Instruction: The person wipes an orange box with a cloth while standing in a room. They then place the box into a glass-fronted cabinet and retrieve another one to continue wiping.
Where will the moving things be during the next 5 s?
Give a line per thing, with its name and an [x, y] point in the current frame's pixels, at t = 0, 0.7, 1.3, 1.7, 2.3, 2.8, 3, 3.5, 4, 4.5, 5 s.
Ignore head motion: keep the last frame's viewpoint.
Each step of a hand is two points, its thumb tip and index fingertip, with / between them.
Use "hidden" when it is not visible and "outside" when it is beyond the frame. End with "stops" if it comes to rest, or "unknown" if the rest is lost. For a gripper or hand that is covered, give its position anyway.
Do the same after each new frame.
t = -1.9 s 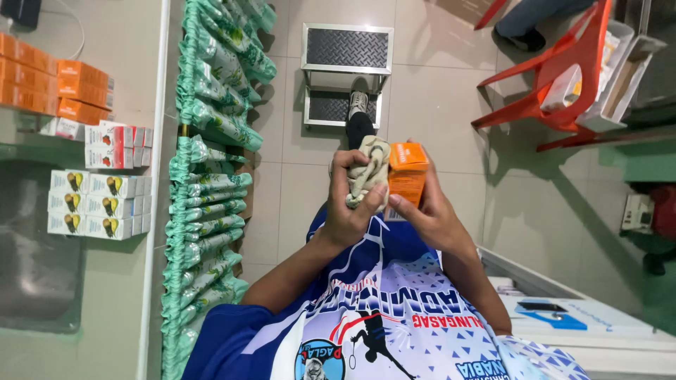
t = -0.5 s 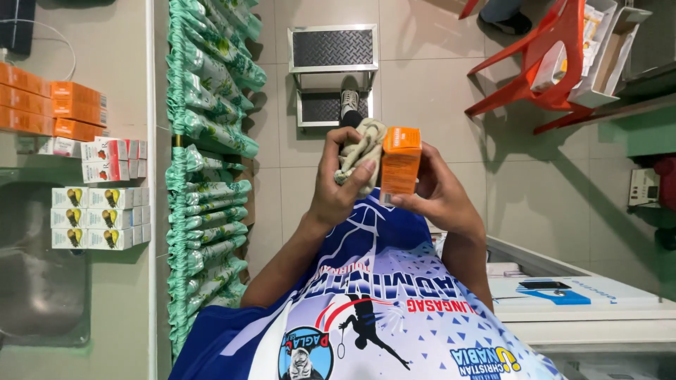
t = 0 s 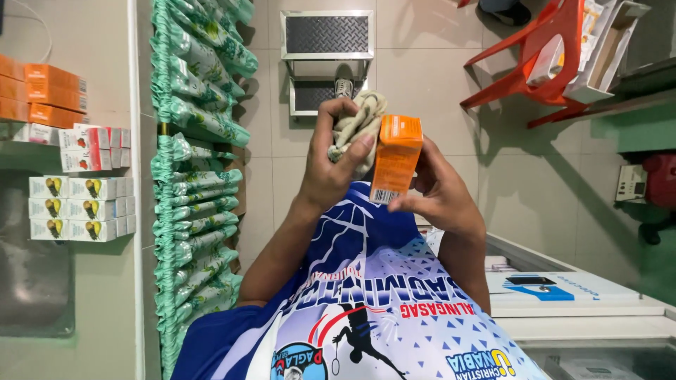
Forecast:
orange medicine box: [397, 158] [407, 147] [397, 150] [393, 155] [399, 168] [397, 169] [423, 142] [421, 149] [402, 150] [408, 147] [422, 142]
beige cloth: [359, 131] [358, 136] [348, 139] [349, 146] [345, 149] [349, 148] [373, 153] [371, 148] [356, 141] [364, 154] [376, 159]
left hand: [374, 139]/[360, 113] [372, 142]/[360, 113] [362, 147]/[338, 139] [364, 156]/[341, 143] [364, 162]/[342, 149] [366, 161]/[343, 145] [390, 175]/[369, 150] [387, 167]/[366, 139] [379, 156]/[353, 130] [379, 174]/[360, 144] [390, 181]/[371, 150]
right hand: [386, 208]/[402, 131] [400, 190]/[408, 137] [397, 197]/[408, 133] [392, 195]/[400, 130] [400, 209]/[410, 141] [397, 206]/[404, 144] [412, 174]/[431, 121] [417, 176]/[425, 129] [396, 181]/[406, 132] [401, 183]/[409, 135] [414, 172]/[419, 129]

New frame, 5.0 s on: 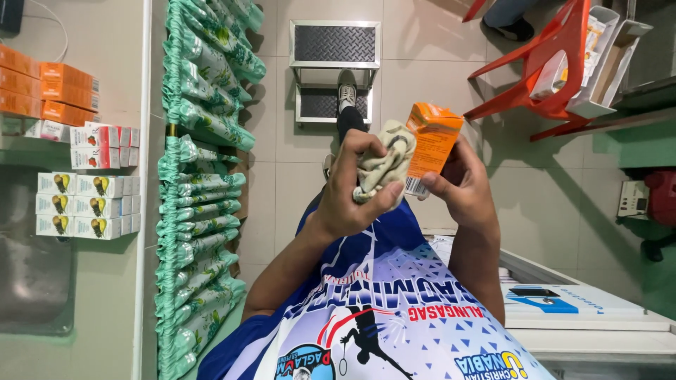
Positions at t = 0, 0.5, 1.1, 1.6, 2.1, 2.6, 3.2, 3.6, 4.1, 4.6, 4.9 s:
orange medicine box: [431, 148] [424, 166] [412, 164] [408, 157] [426, 149] [413, 171] [417, 173] [428, 152] [442, 149] [428, 165] [429, 159]
beige cloth: [387, 163] [375, 157] [370, 153] [368, 157] [380, 162] [372, 149] [374, 148] [384, 163] [392, 163] [382, 155] [389, 168]
left hand: [400, 184]/[382, 154] [392, 174]/[377, 145] [382, 164]/[371, 140] [380, 171]/[364, 145] [395, 184]/[376, 152] [395, 175]/[371, 142] [398, 171]/[375, 136] [403, 199]/[381, 155] [410, 200]/[393, 154] [410, 190]/[387, 143] [405, 208]/[388, 157]
right hand: [422, 177]/[428, 135] [418, 205]/[424, 156] [401, 199]/[408, 153] [398, 190]/[406, 150] [413, 178]/[420, 143] [407, 211]/[410, 164] [414, 210]/[414, 164] [415, 186]/[423, 154] [431, 182]/[435, 147] [424, 203]/[425, 153] [421, 195]/[422, 152]

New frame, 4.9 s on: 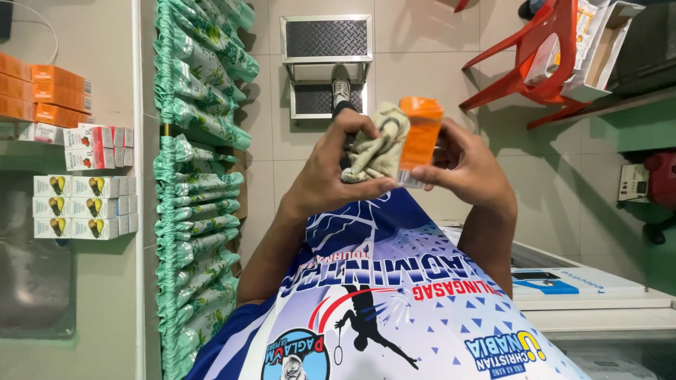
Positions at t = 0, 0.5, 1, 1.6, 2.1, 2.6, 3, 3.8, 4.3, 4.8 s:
orange medicine box: [419, 139] [421, 139] [417, 139] [416, 134] [420, 124] [409, 131] [410, 130] [420, 125] [415, 134] [412, 145]
beige cloth: [377, 146] [376, 146] [372, 138] [370, 139] [375, 143] [367, 136] [366, 136] [374, 142] [367, 131] [359, 127]
left hand: [395, 185]/[376, 135] [393, 186]/[374, 136] [393, 179]/[371, 131] [389, 179]/[367, 134] [394, 181]/[380, 127] [389, 168]/[367, 122] [388, 168]/[366, 121] [392, 179]/[374, 129] [388, 161]/[366, 115] [384, 149]/[360, 108]
right hand: [413, 175]/[412, 133] [416, 173]/[415, 132] [413, 173]/[415, 131] [410, 165]/[413, 130] [411, 151]/[415, 116] [402, 160]/[406, 122] [403, 157]/[406, 120] [411, 150]/[413, 115] [407, 164]/[406, 133] [424, 175]/[412, 160]

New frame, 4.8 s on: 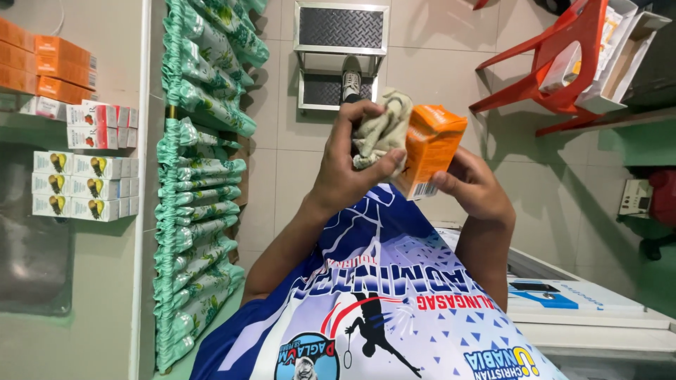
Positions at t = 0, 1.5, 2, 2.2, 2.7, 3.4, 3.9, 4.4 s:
orange medicine box: [430, 150] [441, 153] [424, 151] [439, 151] [432, 144] [442, 135] [440, 148] [428, 141]
beige cloth: [382, 130] [396, 137] [386, 137] [393, 136] [394, 140] [402, 149] [393, 137] [389, 125]
left hand: [406, 156]/[384, 110] [416, 169]/[395, 118] [411, 161]/[387, 109] [412, 163]/[392, 112] [412, 172]/[393, 118] [413, 186]/[404, 130] [411, 176]/[395, 109] [408, 162]/[385, 94]
right hand: [440, 181]/[428, 165] [436, 160]/[437, 141] [417, 161]/[422, 141] [436, 174]/[437, 134] [423, 162]/[421, 133] [432, 157]/[433, 122] [438, 180]/[434, 131] [413, 176]/[421, 132]

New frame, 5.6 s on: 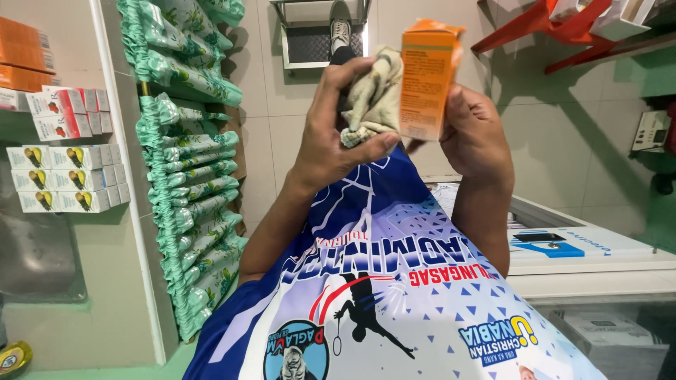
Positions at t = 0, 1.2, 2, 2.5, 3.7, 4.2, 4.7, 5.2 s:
orange medicine box: [428, 80] [431, 92] [425, 92] [406, 116] [352, 64] outside outside [279, 145]
beige cloth: [372, 97] [372, 97] [368, 107] [358, 90] [298, 43] outside outside [327, 166]
left hand: [398, 138]/[371, 62] [392, 134]/[375, 61] [387, 133]/[375, 64] [378, 119]/[357, 52] [315, 62]/[296, 24] outside outside [325, 145]/[320, 193]
right hand: [461, 96]/[424, 101] [431, 119]/[425, 84] [452, 104]/[431, 82] [418, 134]/[407, 96] [350, 63]/[346, 47] outside outside [289, 114]/[275, 159]

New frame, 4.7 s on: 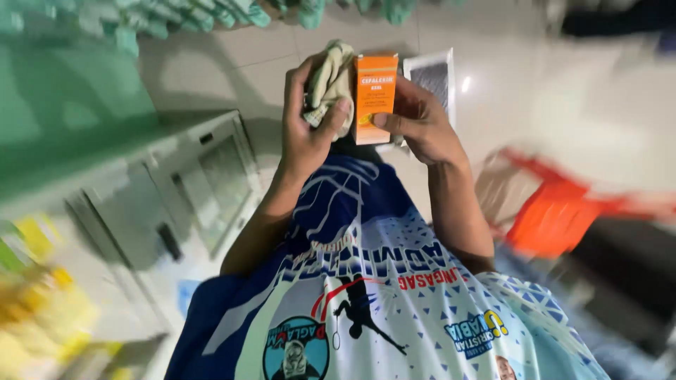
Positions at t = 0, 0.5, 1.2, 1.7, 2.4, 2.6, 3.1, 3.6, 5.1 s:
orange medicine box: [375, 98] [209, 246] outside outside outside outside outside outside hidden
beige cloth: [330, 89] [200, 289] [220, 348] [226, 296] [221, 303] [227, 297] [232, 309] [232, 309] [228, 77]
left hand: [344, 105]/[323, 58] [219, 285]/[173, 288] [222, 346]/[202, 353] [227, 294]/[209, 300] [220, 307]/[204, 305] [223, 301]/[203, 303] [232, 311]/[217, 314] [230, 310]/[210, 313] [236, 74]/[201, 52]
right hand: [378, 127]/[371, 79] [239, 252]/[194, 242] outside outside outside outside outside outside [264, 62]/[254, 40]

